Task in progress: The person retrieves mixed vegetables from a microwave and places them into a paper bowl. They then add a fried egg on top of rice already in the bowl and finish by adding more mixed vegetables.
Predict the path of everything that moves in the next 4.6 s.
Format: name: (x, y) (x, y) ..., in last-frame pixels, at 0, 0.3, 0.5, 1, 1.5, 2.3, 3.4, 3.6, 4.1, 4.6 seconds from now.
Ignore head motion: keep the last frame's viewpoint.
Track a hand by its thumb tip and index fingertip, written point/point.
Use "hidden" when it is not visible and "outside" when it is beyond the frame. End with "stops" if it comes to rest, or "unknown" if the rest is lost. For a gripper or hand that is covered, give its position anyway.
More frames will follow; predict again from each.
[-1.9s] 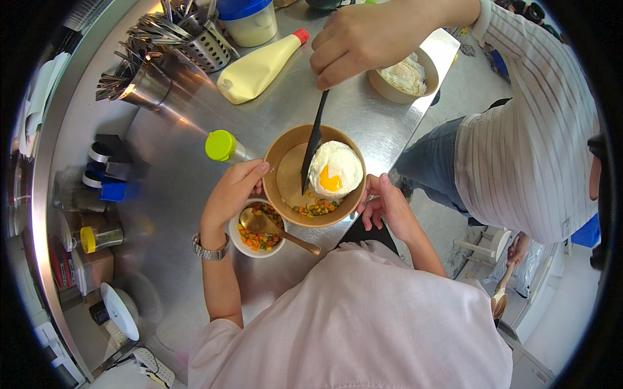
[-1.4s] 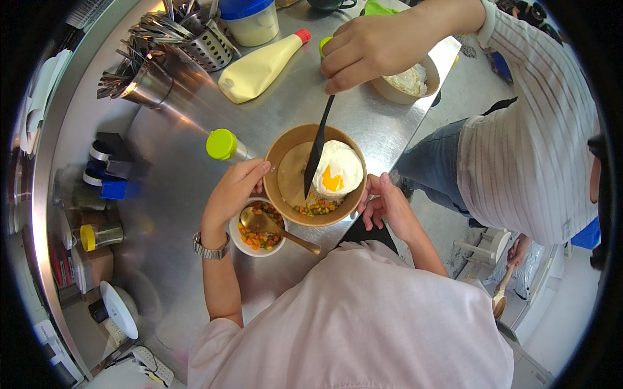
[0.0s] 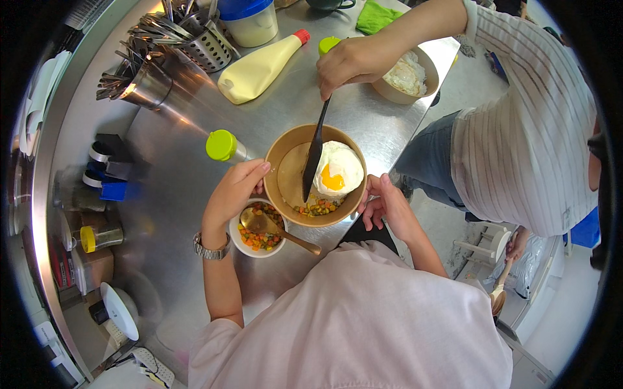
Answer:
right hand: (385, 171)/(365, 202) (386, 171)/(364, 202) (385, 172)/(365, 203) (386, 172)/(366, 203) (389, 172)/(366, 204) (387, 170)/(366, 200) (321, 252)/(327, 245) (330, 245)/(331, 239) (318, 244)/(315, 252) (332, 241)/(328, 251)

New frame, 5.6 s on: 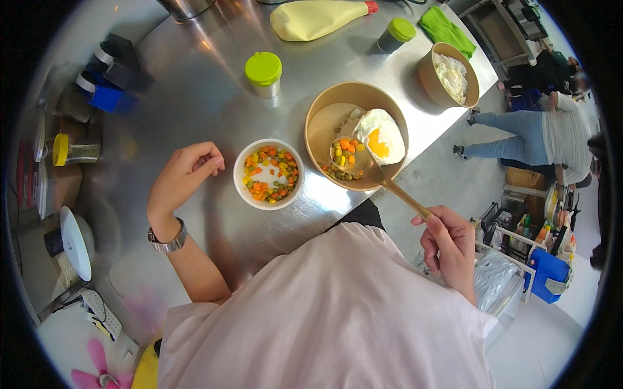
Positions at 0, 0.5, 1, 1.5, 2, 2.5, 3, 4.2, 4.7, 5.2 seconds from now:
gold metal spoon: (383, 178) (372, 180) (367, 182) (362, 168) (343, 138) (340, 132) (342, 132) (335, 150) (340, 164) (347, 152)
left hand: (220, 160)/(216, 167) (217, 163)/(216, 166) (212, 165)/(213, 167) (215, 160)/(212, 169) (217, 163)/(216, 168) (216, 164)/(216, 167) (215, 165)/(216, 168) (211, 163)/(210, 169) (207, 166)/(206, 171) (213, 165)/(212, 172)
right hand: (432, 215)/(414, 223) (405, 223)/(402, 221) (405, 238)/(404, 216) (401, 223)/(396, 208) (365, 197)/(373, 180) (366, 183)/(373, 183) (369, 187)/(374, 183) (372, 200)/(376, 184) (388, 222)/(380, 191) (395, 215)/(382, 182)

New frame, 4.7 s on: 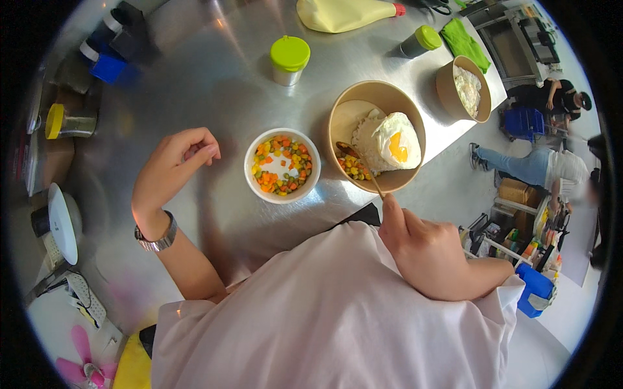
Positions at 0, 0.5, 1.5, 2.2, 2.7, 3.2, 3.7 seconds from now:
gold metal spoon: (363, 164) (365, 155) (370, 150) (383, 146) (442, 124) (421, 187) (406, 189)
left hand: (213, 151)/(211, 155) (221, 151)/(219, 158) (211, 147)/(210, 154) (211, 146)/(211, 155) (281, 215)/(268, 118) (295, 221)/(272, 131) (292, 209)/(280, 128)
right hand: (400, 227)/(396, 196) (406, 221)/(399, 187) (416, 170)/(398, 147) (428, 171)/(417, 144) (503, 167)/(497, 156) (466, 235)/(464, 225) (447, 242)/(440, 217)

